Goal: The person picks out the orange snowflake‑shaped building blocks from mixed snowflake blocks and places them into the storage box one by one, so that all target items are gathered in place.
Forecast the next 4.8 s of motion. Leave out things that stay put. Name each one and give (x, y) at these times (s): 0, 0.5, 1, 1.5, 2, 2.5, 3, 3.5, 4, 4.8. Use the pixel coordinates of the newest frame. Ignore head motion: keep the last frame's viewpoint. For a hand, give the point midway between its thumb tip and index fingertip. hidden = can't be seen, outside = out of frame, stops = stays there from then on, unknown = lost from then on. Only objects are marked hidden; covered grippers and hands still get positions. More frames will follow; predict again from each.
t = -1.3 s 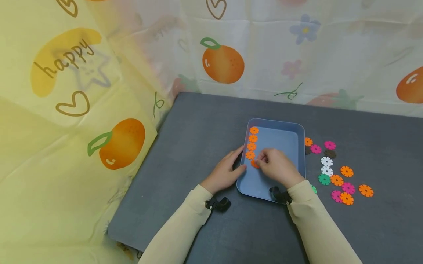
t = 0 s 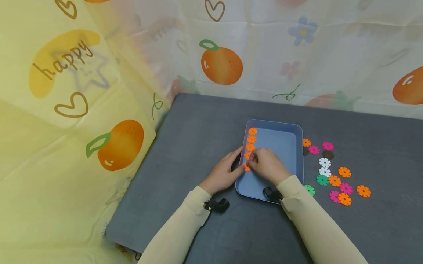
orange snowflake block: (334, 180) (334, 180) (334, 180) (334, 180) (334, 180) (335, 179) (335, 180) (325, 169) (294, 162) (252, 171)
right hand: (245, 164) (252, 162) (278, 158) (307, 161) (327, 174) (330, 179) (332, 179) (322, 167) (292, 161) (252, 170)

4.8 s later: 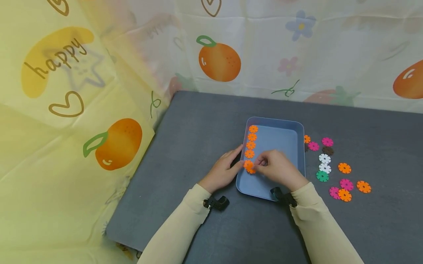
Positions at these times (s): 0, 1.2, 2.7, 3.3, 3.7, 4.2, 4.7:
orange snowflake block: (344, 168) (344, 168) hidden (344, 168) (345, 167) (338, 167) (329, 162)
right hand: (251, 167) (248, 171) (297, 156) (340, 166) (343, 168) (336, 168) (327, 162)

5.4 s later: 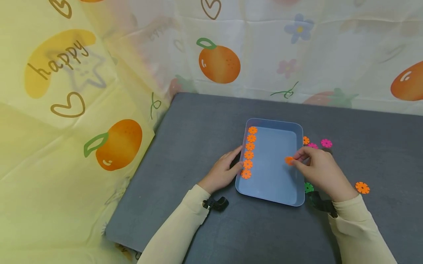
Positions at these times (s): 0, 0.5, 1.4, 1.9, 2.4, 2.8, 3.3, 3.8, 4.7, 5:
orange snowflake block: (290, 161) (260, 163) (247, 183) stops
right hand: (288, 162) (259, 165) (245, 180) (244, 181) (246, 179) (252, 172) (275, 149) (301, 136) (301, 140) (305, 139)

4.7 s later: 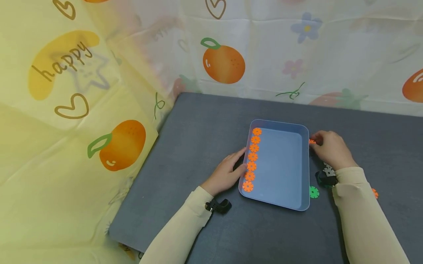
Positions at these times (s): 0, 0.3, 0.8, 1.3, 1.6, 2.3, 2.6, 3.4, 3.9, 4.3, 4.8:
orange snowflake block: (312, 142) (312, 143) (311, 129) (287, 126) (277, 126) (267, 131) stops
right hand: (307, 142) (311, 141) (311, 128) (287, 125) (276, 125) (268, 132) (268, 133) (268, 132) (274, 127) (294, 140) (320, 166)

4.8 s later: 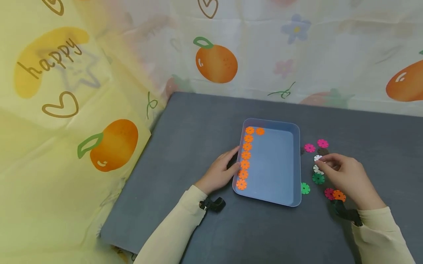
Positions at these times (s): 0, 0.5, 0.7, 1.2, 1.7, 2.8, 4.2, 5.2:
orange snowflake block: (339, 195) (339, 195) (339, 196) (339, 195) (335, 195) (318, 162) (263, 137) (260, 139)
right hand: (311, 163) (326, 181) (330, 185) (334, 193) (332, 194) (314, 163) (261, 137) (260, 139)

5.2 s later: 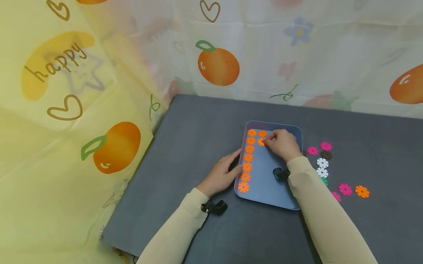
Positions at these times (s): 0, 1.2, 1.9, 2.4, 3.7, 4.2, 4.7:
orange snowflake block: (362, 191) (362, 191) (362, 191) hidden (361, 190) (344, 172) (314, 152)
right hand: (262, 142) (265, 139) (293, 152) (327, 167) (354, 193) (340, 173) (311, 155)

